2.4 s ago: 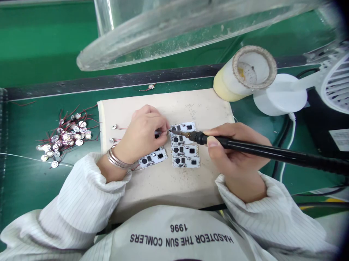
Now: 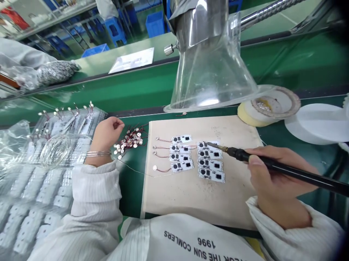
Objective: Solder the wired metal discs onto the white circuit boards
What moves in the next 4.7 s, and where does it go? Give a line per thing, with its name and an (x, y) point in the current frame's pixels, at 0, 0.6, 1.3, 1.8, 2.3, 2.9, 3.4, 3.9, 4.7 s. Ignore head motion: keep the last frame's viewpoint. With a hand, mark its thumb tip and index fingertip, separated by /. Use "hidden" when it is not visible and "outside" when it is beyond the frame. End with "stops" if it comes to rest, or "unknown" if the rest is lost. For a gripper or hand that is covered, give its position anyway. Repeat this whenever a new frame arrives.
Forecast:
black soldering iron: (275, 165) (275, 168) (274, 169) (246, 164) (245, 161) (257, 155) (251, 161) (253, 160) (261, 163)
wired metal disc: hidden (129, 132) (118, 128) (196, 150) (208, 156) (207, 157) (207, 156) (209, 155) (211, 155)
left hand: (123, 127)/(123, 128) (129, 131)/(126, 131) (121, 126)/(121, 128) (201, 152)/(198, 150) (213, 161)/(207, 158) (209, 157)/(204, 155) (211, 158)/(198, 156) (211, 157)/(197, 158) (213, 161)/(210, 160)
right hand: (243, 155)/(249, 153) (237, 157)/(246, 156) (239, 157)/(245, 156) (219, 155)/(221, 148) (212, 157)/(221, 153) (221, 152)/(235, 141) (210, 155)/(223, 147) (212, 154)/(226, 143) (216, 156)/(231, 145)

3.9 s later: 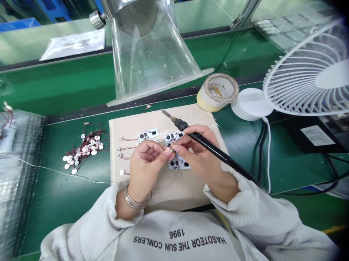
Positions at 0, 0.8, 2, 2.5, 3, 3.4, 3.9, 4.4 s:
black soldering iron: (207, 145) (213, 147) (211, 152) (234, 145) (228, 159) (221, 158) stops
wired metal disc: (171, 148) (173, 148) (172, 149) (164, 144) stops
left hand: (173, 150)/(161, 153) (175, 153)/(173, 152) (172, 152)/(172, 153) (162, 151)/(165, 156) stops
right hand: (174, 146)/(185, 133) (177, 148)/(189, 134) (175, 149)/(185, 138) (208, 141)/(207, 130) (203, 154)/(206, 149) (194, 154)/(196, 152) (192, 153)/(193, 152) (191, 154)/(192, 153)

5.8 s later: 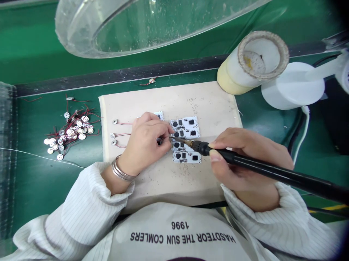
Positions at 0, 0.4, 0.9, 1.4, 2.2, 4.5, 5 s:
black soldering iron: (259, 167) (262, 164) (264, 163) (267, 165) (272, 170) hidden hidden
left hand: (166, 137)/(167, 143) (166, 137)/(167, 143) (166, 138)/(167, 144) (166, 136)/(168, 143) (167, 136)/(169, 142) (97, 121)/(104, 115) (73, 112)/(68, 110)
right hand: (210, 150)/(214, 152) (214, 151)/(221, 148) (213, 149)/(222, 149) (213, 147)/(220, 150) (211, 149)/(216, 150) unknown

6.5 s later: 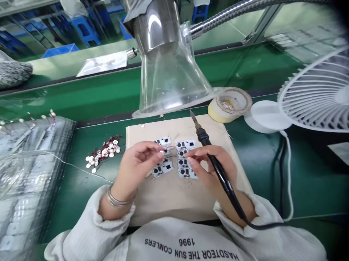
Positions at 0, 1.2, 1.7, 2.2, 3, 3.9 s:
black soldering iron: (217, 167) (228, 166) (240, 161) (235, 169) (228, 181) (224, 181)
wired metal disc: (162, 152) (143, 126) stops
wired metal disc: hidden (188, 158) (176, 161) stops
left hand: (163, 154)/(160, 151) (184, 160)/(185, 163) (174, 164)/(176, 169) (173, 163)/(174, 168) stops
right hand: (189, 160)/(195, 157) (197, 159)/(209, 156) (219, 156)/(214, 147) unknown

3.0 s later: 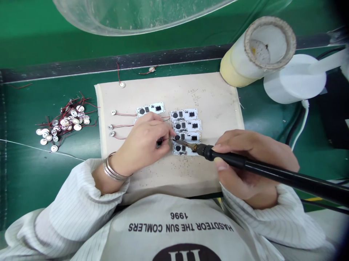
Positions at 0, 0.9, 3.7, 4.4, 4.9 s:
black soldering iron: (259, 169) (255, 170) (267, 200) (256, 197) (253, 197)
left hand: (166, 138)/(167, 145) (166, 138)/(167, 145) (167, 150)/(167, 157) stops
right hand: (215, 158)/(216, 153) (214, 157)/(213, 156) (228, 179)/(230, 183) (219, 177)/(217, 178) (217, 176)/(215, 179)

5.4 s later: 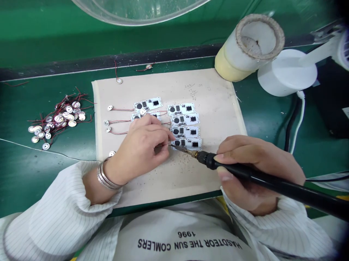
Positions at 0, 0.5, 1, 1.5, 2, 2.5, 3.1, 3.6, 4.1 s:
black soldering iron: (259, 180) (258, 180) (258, 185) (257, 186) (256, 186) (255, 186) (257, 185) (261, 186) (260, 184)
right hand: (220, 164)/(219, 165) (221, 164)/(217, 163) (216, 169)/(219, 169) (214, 168)/(217, 169) (217, 170)/(221, 171) (216, 169)/(220, 168) (219, 166)/(223, 170) (220, 168)/(225, 171) (218, 167)/(223, 168)

